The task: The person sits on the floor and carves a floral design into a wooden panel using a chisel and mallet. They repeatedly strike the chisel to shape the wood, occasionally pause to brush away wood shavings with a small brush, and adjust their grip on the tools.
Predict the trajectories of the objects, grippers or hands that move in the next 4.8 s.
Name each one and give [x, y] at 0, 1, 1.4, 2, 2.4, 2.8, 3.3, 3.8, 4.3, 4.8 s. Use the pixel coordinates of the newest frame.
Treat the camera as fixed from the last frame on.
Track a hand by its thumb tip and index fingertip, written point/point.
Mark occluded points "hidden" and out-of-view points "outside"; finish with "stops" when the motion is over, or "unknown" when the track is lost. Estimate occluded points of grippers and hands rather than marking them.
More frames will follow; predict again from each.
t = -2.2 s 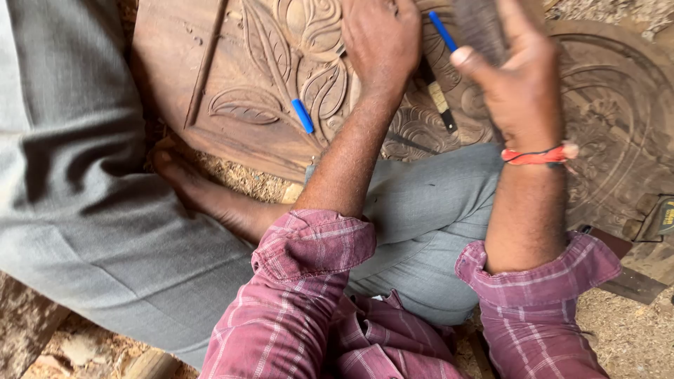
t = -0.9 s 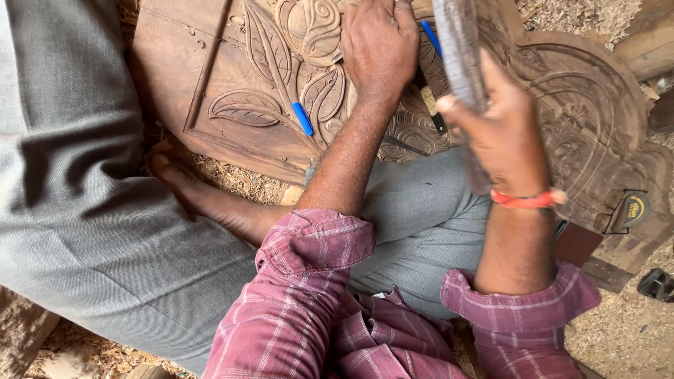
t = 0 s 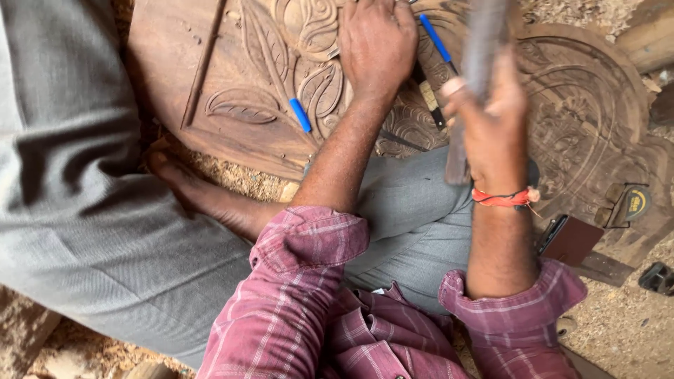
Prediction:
dark wooden bar mallet: [475, 74] [476, 81] [442, 91] [468, 89] [440, 90] [438, 89] [469, 92] [435, 94] [495, 84] [487, 91]
thin metal chisel: [337, 55] [376, 31] [373, 40] [378, 41] [374, 46] [369, 48] [371, 50] [372, 47] [387, 39] [251, 40]
left hand: outside/[390, 5] [399, 6]/[394, 13] [400, 10]/[390, 8] [406, 21]/[397, 30] [400, 26]/[391, 38] [395, 31]/[388, 43] [399, 32]/[389, 52] [396, 29]/[387, 48] [395, 47]/[383, 44] [273, 51]/[261, 42]
right hand: [448, 84]/[494, 28] [440, 94]/[484, 46] [415, 124]/[440, 79] [431, 112]/[472, 75] [420, 123]/[458, 81] [413, 126]/[450, 83] [429, 123]/[479, 102] [413, 127]/[453, 90] [467, 105]/[499, 78] [464, 105]/[490, 75]

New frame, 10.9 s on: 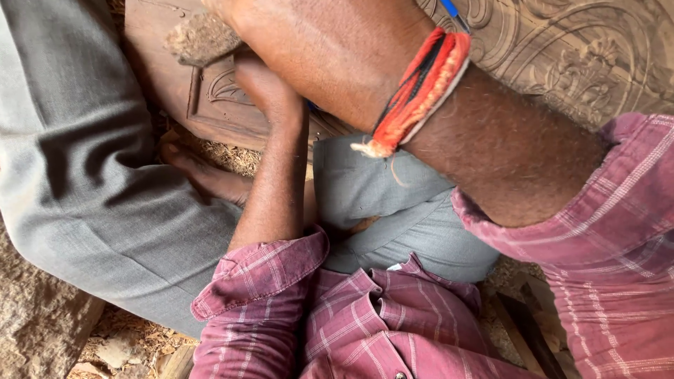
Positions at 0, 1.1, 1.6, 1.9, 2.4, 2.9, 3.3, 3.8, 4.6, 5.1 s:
dark wooden bar mallet: hidden [500, 53] [498, 42] outside [497, 27] outside outside outside [522, 33] [534, 33]
thin metal chisel: hidden hidden [294, 79] [284, 93] [277, 95] [285, 62] [262, 51] [297, 52] outside outside
left hand: [277, 36]/[279, 52] outside [311, 93]/[308, 91] [299, 97]/[291, 82] [303, 96]/[290, 94] [307, 86]/[299, 63] [286, 77]/[278, 53] [301, 74]/[289, 71] outside outside

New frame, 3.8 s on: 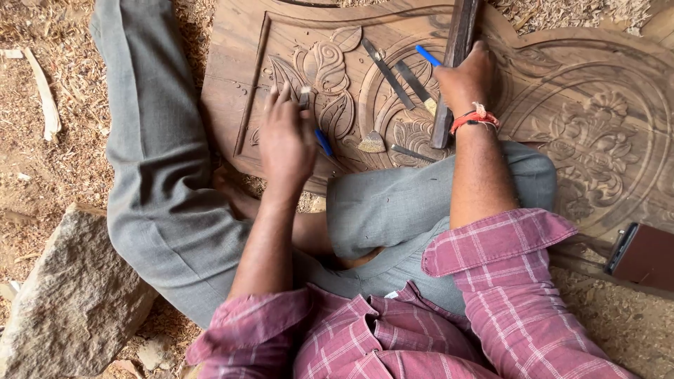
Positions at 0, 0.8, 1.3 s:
dark wooden bar mallet: [457, 53] [466, 75] [464, 73]
thin metal chisel: [303, 98] [368, 18] [376, 29]
left hand: [305, 112]/[299, 111] [367, 24]/[372, 13] [374, 31]/[376, 23]
right hand: [438, 71]/[475, 45] [458, 32]/[475, 13] [452, 37]/[461, 35]

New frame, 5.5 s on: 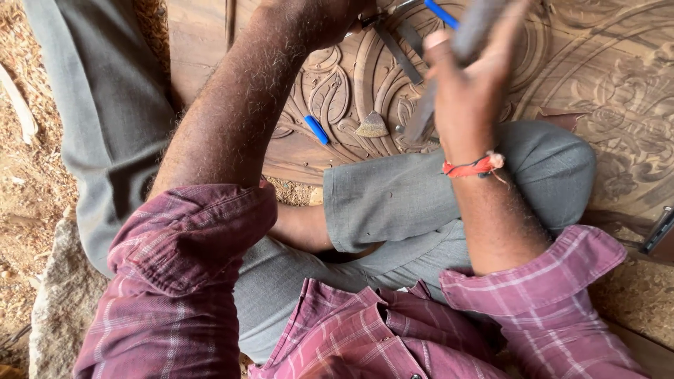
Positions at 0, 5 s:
dark wooden bar mallet: [463, 47] [426, 38]
right hand: [424, 47]/outside [430, 49]/[449, 38]

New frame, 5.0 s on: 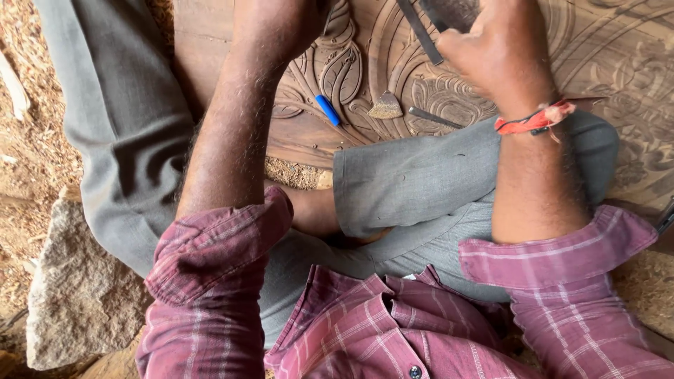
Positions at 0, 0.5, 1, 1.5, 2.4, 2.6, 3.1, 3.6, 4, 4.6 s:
dark wooden bar mallet: [453, 13] [468, 14] [452, 16] [455, 21] [495, 32] [502, 35] [499, 39] outside outside outside
thin metal chisel: hidden hidden hidden hidden [282, 56] [288, 85] [288, 95] [282, 87] [266, 89] [268, 88]
small fan-shaped brush: [385, 106] [385, 106] [385, 106] [385, 106] [385, 106] [385, 106] [385, 106] [385, 106] [385, 106] [374, 46]
right hand: [455, 25]/[477, 14] [461, 26]/[480, 21] [453, 31]/[480, 32] [441, 36]/[462, 19] unknown

